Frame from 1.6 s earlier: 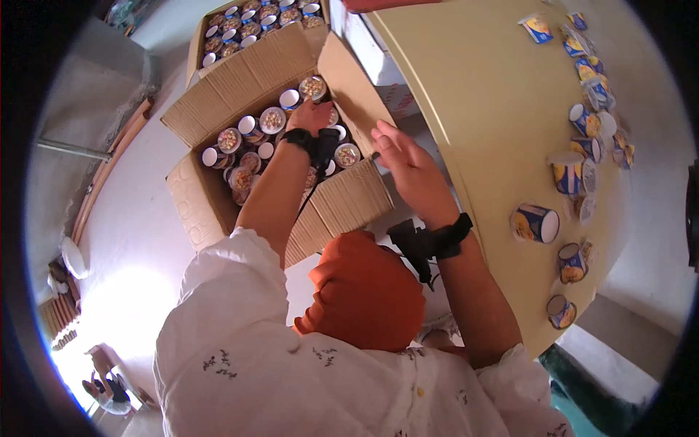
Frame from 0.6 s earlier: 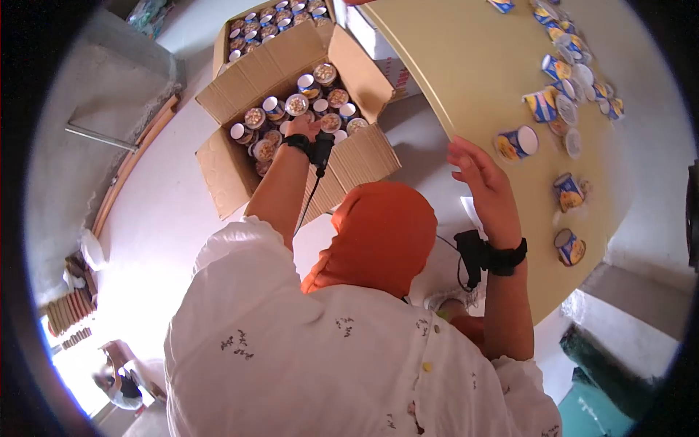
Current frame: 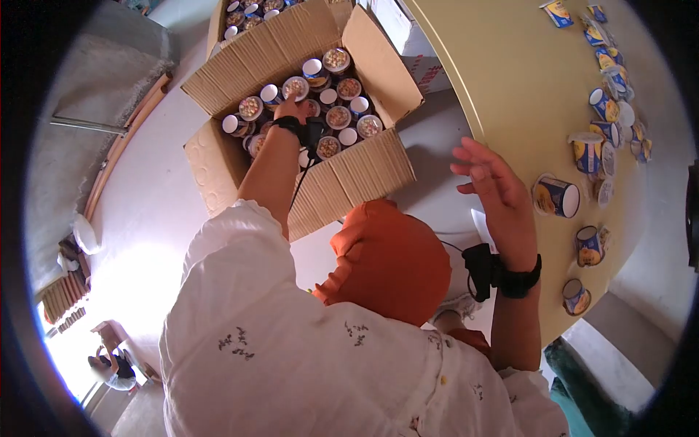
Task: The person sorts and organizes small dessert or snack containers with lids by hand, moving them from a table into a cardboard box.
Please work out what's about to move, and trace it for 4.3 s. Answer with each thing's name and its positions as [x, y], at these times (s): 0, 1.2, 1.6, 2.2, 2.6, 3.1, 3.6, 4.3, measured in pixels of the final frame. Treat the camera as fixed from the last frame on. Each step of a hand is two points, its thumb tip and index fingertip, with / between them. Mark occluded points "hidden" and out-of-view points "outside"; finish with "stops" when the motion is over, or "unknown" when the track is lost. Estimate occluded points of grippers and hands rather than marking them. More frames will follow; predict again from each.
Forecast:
blue and yellow dessert cup: [590, 246] [590, 246] [590, 246] [590, 251] [589, 243] [580, 255] [562, 258] [552, 283]
left hand: [303, 100]/[295, 95] [394, 94]/[406, 99] [605, 287]/[606, 275] [582, 269]/[607, 250] [583, 262]/[608, 248] [586, 284]/[588, 249] [560, 287]/[570, 249] [559, 293]/[555, 267]
right hand: [478, 166]/[467, 144] [524, 231]/[519, 200] [567, 319]/[573, 294] [565, 310]/[595, 297] [576, 302]/[604, 288] [591, 294]/[604, 281] [595, 255]/[599, 252] [615, 254]/[616, 253]

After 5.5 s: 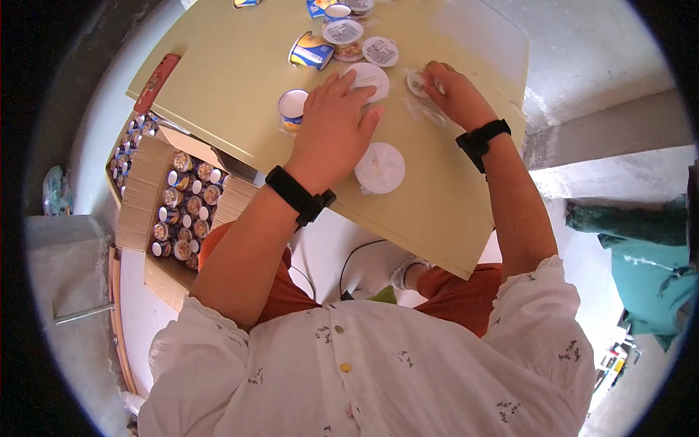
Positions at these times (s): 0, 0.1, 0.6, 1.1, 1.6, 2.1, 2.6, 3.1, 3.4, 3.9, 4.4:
clear lid filled with colorful toppings: [419, 83] [420, 81] [418, 122] [436, 136] [429, 141] [402, 155] [383, 164] stops
left hand: [376, 111]/[370, 85] [374, 110]/[366, 83] [399, 127]/[408, 99] [355, 132]/[356, 131] [374, 160]/[370, 151] [354, 128]/[361, 140] [364, 142]/[371, 143] [375, 184]/[385, 140] [385, 197]/[386, 143] stops
right hand: [427, 84]/[430, 77] [429, 82]/[432, 75] [426, 133]/[430, 116] [442, 147]/[450, 123] [437, 151]/[442, 130] [409, 169]/[414, 144] [384, 180]/[390, 156] [384, 184]/[389, 148] [385, 185]/[390, 147] [381, 187]/[388, 150] [402, 188]/[403, 148]

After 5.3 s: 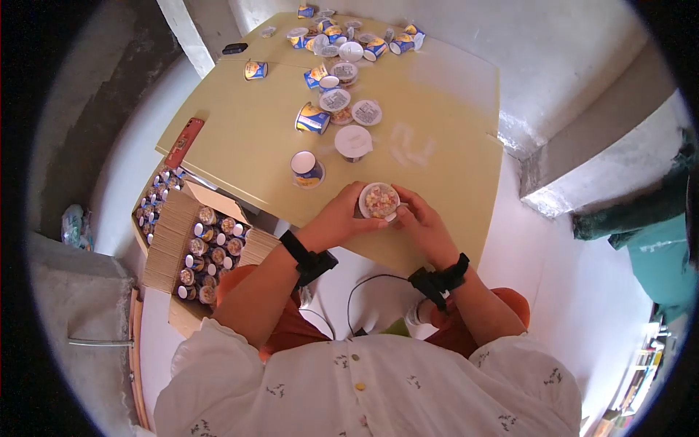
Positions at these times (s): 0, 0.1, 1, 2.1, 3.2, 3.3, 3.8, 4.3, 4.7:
blue and yellow dessert cup: [374, 204] [375, 200] [389, 198] [396, 202] [393, 199] [395, 200] [397, 192] stops
clear lid filled with colorful toppings: [379, 201] [382, 197] [396, 198] [407, 204] [404, 208] [406, 212] [407, 213] [408, 211] [405, 203]
left hand: [384, 226]/[376, 190] [387, 222]/[380, 188] [389, 222]/[388, 178] [389, 210]/[394, 179] [398, 218]/[394, 181] [399, 224]/[395, 182] [408, 224]/[396, 185] [405, 224]/[399, 188] [403, 217]/[398, 187]
right hand: [397, 210]/[394, 188] [400, 206]/[395, 187] [422, 192]/[400, 187] [428, 187]/[405, 185] [428, 187]/[403, 190] [427, 188]/[405, 189] [429, 189]/[409, 183] [427, 191]/[407, 186] [413, 203]/[407, 183]

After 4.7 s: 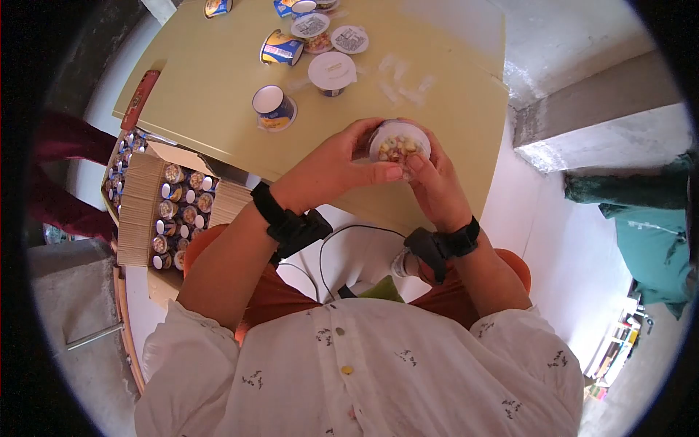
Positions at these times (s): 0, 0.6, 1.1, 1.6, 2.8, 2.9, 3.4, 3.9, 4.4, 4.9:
blue and yellow dessert cup: [395, 140] [392, 128] [380, 139] [381, 158] [407, 152] [406, 151] [412, 156] [416, 140] [404, 130] [394, 127]
clear lid filled with colorful toppings: [400, 150] [398, 150] [410, 149] [413, 154] [413, 149] [412, 149] [417, 154] [419, 139] [406, 128] [398, 128]
left hand: [399, 170]/[390, 128] [398, 178]/[383, 118] [395, 166]/[386, 117] [389, 144]/[385, 150] [383, 164]/[383, 144] [386, 164]/[387, 145] [396, 156]/[386, 154] [406, 136]/[396, 143] [395, 123]/[383, 134] [386, 128]/[375, 131]
right hand: [411, 151]/[401, 124] [406, 160]/[404, 119] [427, 142]/[393, 134] [408, 157]/[416, 133] [398, 161]/[423, 131] [397, 162]/[422, 131] [410, 180]/[431, 134] [416, 165]/[429, 127] [434, 146]/[435, 116] [416, 132]/[405, 120]

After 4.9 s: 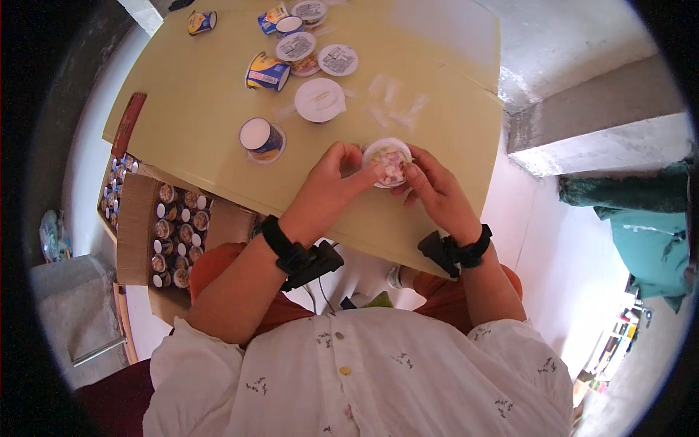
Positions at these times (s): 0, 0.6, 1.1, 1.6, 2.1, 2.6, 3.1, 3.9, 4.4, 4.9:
blue and yellow dessert cup: [386, 162] [394, 179] [354, 234] [197, 264] [148, 254] [182, 260] [188, 262] [182, 270] [181, 268] [187, 247]
clear lid filled with colorful toppings: [389, 163] [400, 190] [358, 233] [196, 260] [146, 251] [180, 258] [187, 261] [180, 267] [189, 275] [179, 252]
left hand: [377, 166]/[366, 164] [393, 201]/[375, 178] [343, 261]/[326, 207] [174, 274]/[200, 243] [146, 265]/[151, 247] [190, 262]/[184, 256] [197, 265]/[190, 260] [175, 273]/[182, 268] [168, 268]/[179, 265] [172, 254]/[181, 257]
right hand: [408, 167]/[397, 152] [420, 197]/[411, 172] [393, 242]/[376, 215] [355, 210]/[331, 160] [285, 216]/[268, 185] [249, 222]/[236, 205] [248, 217]/[242, 205] [241, 217]/[235, 204] unknown

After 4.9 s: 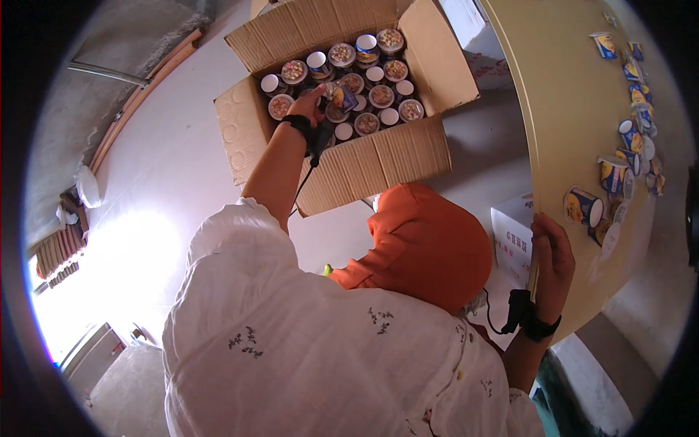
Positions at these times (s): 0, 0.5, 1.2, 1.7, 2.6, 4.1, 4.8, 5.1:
blue and yellow dessert cup: [342, 97] [341, 97] [326, 91] [307, 89] [303, 92] stops
clear lid filled with colorful toppings: [329, 91] [330, 92] [313, 96] hidden hidden [309, 101] stops
left hand: [325, 85]/[319, 94] [347, 119]/[316, 86] [332, 98]/[313, 94] [305, 88]/[305, 97] [317, 93]/[301, 104] [290, 114]/[276, 103] [284, 109]/[274, 95] [285, 108]/[274, 92]
right hand: [541, 238]/[542, 220] [541, 236]/[541, 218] [540, 234]/[541, 217] [541, 233]/[541, 217] [541, 232]/[541, 215] [383, 82]/[379, 72] [399, 74]/[393, 65] [404, 74]/[399, 65]

